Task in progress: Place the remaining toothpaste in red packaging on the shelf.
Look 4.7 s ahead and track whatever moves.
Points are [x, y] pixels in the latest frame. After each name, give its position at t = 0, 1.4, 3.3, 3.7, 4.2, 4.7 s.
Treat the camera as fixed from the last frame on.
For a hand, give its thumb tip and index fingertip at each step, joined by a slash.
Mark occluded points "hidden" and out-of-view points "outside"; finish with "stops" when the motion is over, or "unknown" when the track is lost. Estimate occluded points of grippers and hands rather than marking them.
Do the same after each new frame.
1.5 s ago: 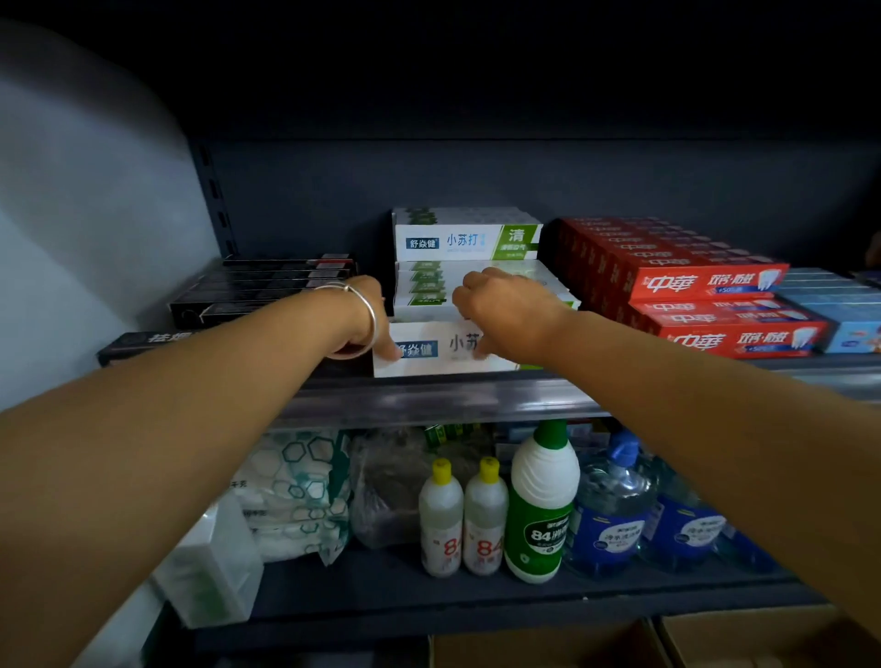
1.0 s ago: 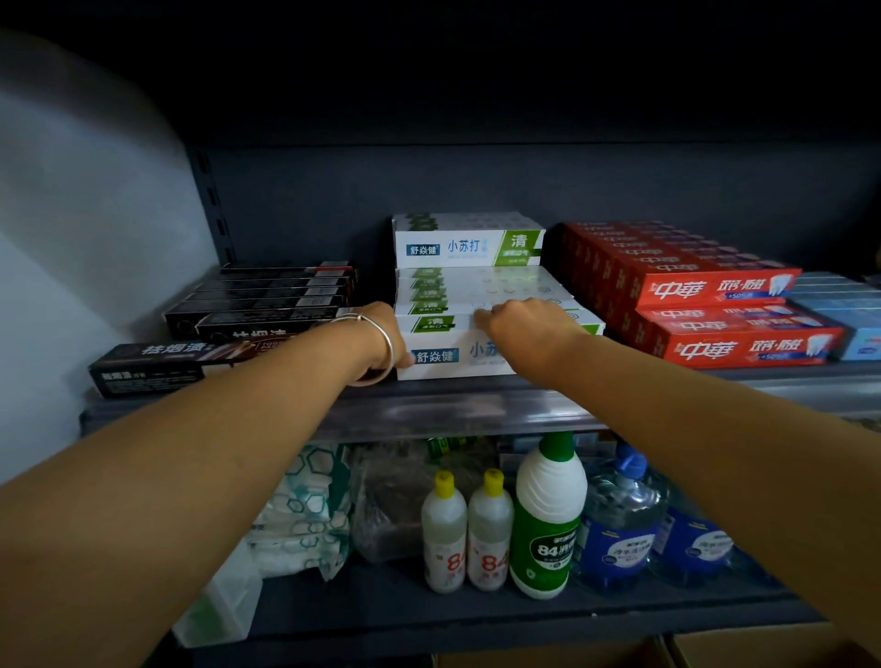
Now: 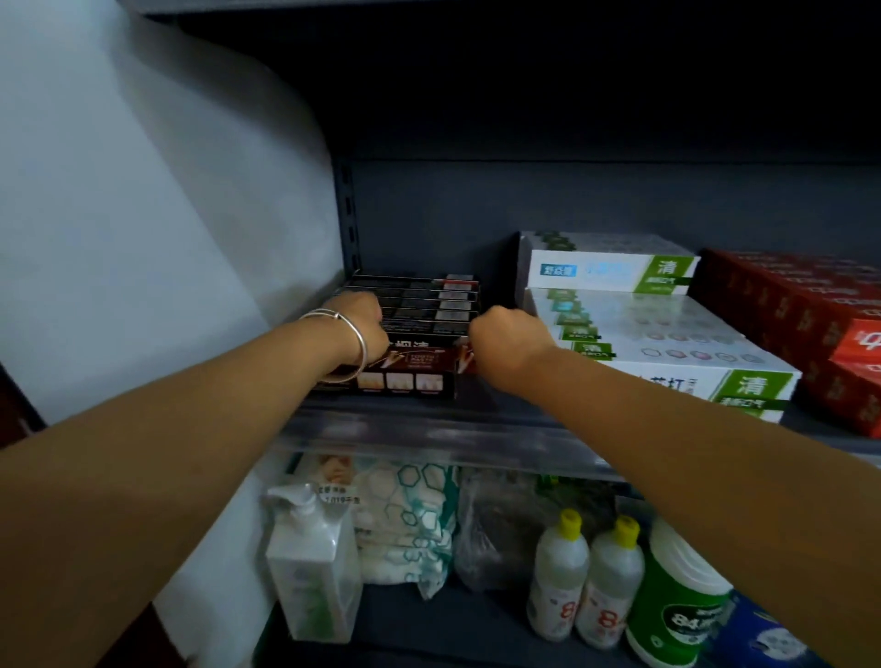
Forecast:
black and red toothpaste box: [395, 365] [344, 361] [375, 361] stops
left hand: [364, 332]/[374, 327] [297, 352]/[294, 351] [301, 296]/[303, 296] [331, 286]/[330, 292] [344, 292]/[347, 294] [364, 275]/[358, 265]
right hand: [489, 348]/[480, 343] [375, 361]/[389, 357] [384, 308]/[392, 317] [367, 295]/[382, 276] [366, 296]/[386, 280] [375, 292]/[398, 276]

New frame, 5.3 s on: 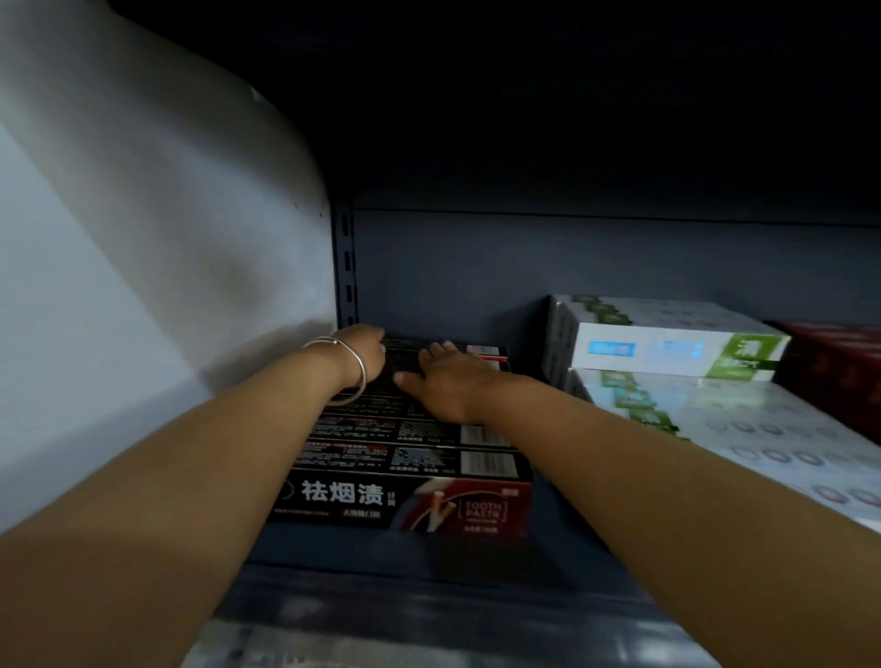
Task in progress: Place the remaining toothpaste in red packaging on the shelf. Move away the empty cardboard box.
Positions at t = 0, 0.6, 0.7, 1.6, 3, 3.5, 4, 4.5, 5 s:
left hand: [381, 338]/[378, 326] [610, 484]/[594, 432] [687, 583]/[652, 499] outside outside outside outside unknown
right hand: [393, 374]/[420, 345] [661, 567]/[648, 502] [787, 666]/[730, 558] outside outside outside outside unknown

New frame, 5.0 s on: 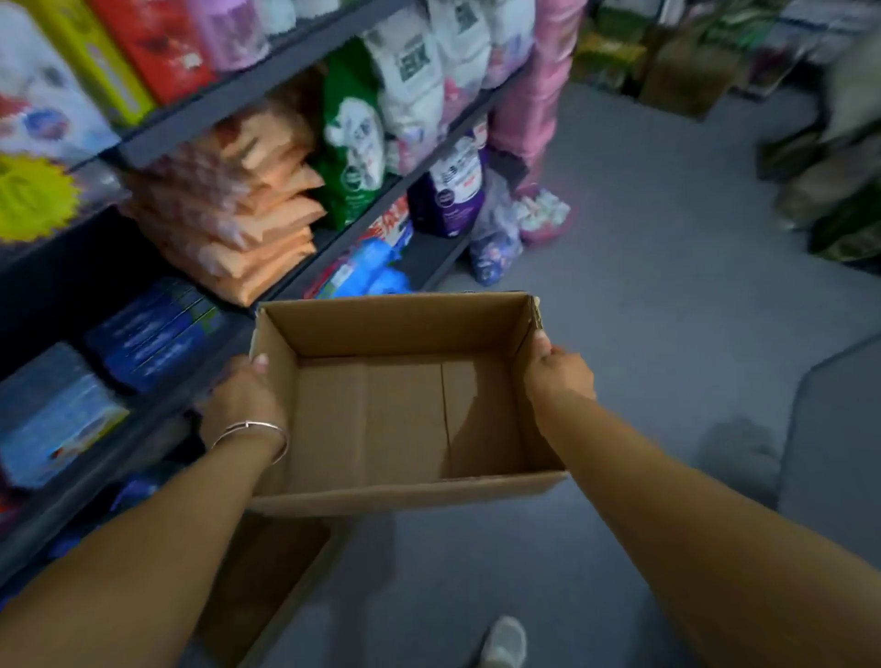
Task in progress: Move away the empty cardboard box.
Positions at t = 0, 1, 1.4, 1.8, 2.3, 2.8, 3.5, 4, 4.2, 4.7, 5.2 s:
empty cardboard box with worn edges: [403, 404] outside outside outside outside outside [634, 19] [641, 4] outside outside hidden
left hand: [252, 350]/[247, 369] outside outside outside outside outside [609, 11]/[599, 20] [626, 5]/outside outside outside outside
right hand: [545, 327]/[537, 354] outside/[864, 16] outside outside outside outside [669, 21]/[663, 32] [669, 6]/[670, 14] outside outside outside

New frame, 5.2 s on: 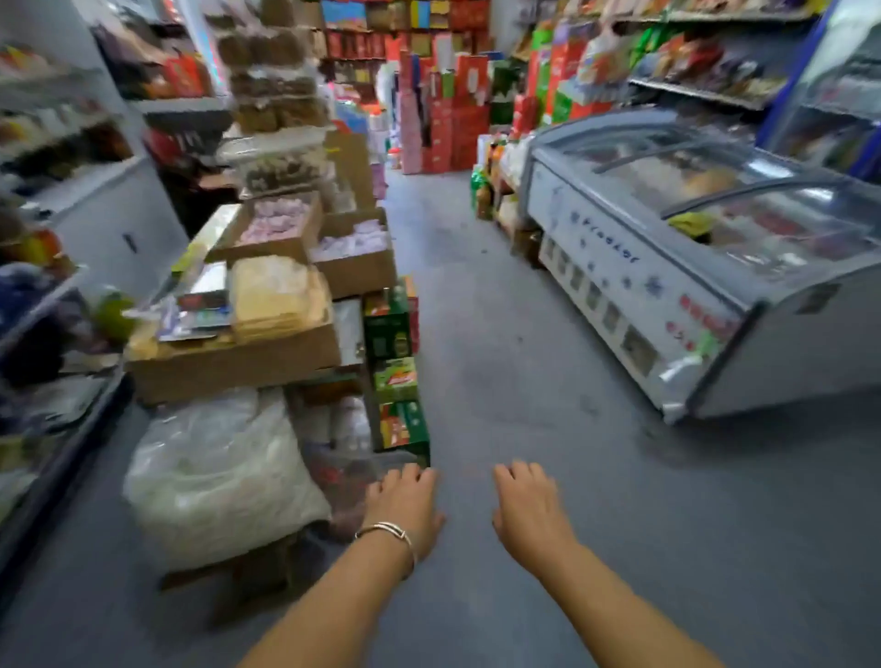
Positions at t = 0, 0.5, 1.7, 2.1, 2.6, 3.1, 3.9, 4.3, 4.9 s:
left hand: [449, 506]/[438, 468] [762, 401]/[758, 381] outside outside outside outside outside outside outside
right hand: [507, 560]/[501, 514] [816, 431]/[819, 421] outside outside outside outside outside outside outside

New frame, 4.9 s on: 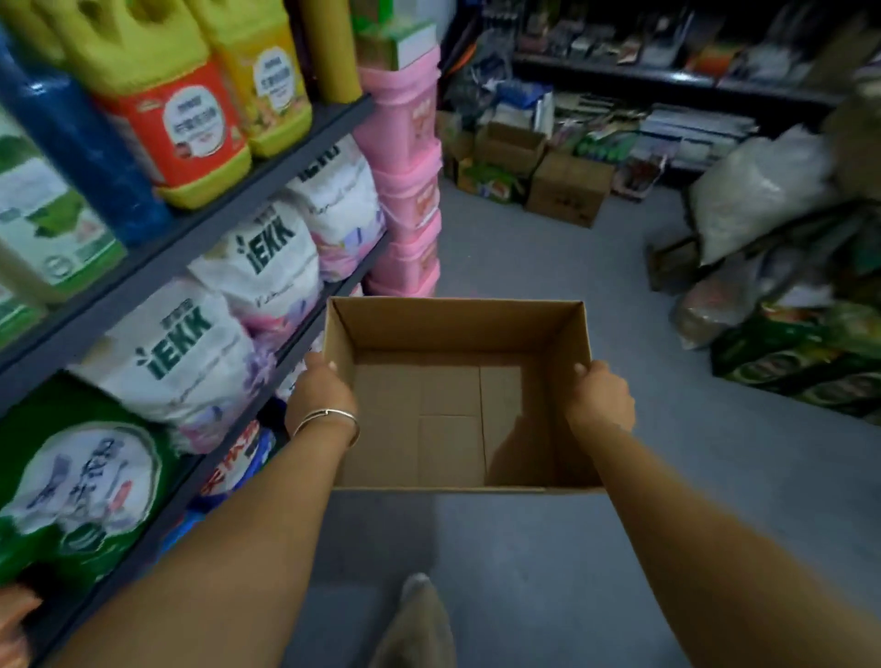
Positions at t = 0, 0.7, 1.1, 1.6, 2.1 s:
empty cardboard box with straight edges: [461, 395] [579, 166] [580, 110] [600, 82] [589, 107]
left hand: [323, 365]/[316, 366] [509, 116]/[501, 123] [524, 71]/[519, 81] [560, 46]/[554, 53] [557, 78]/[553, 84]
right hand: [589, 363]/[591, 378] [669, 141]/[668, 159] [650, 85]/[648, 100] [657, 62]/[656, 75] [631, 91]/[631, 102]

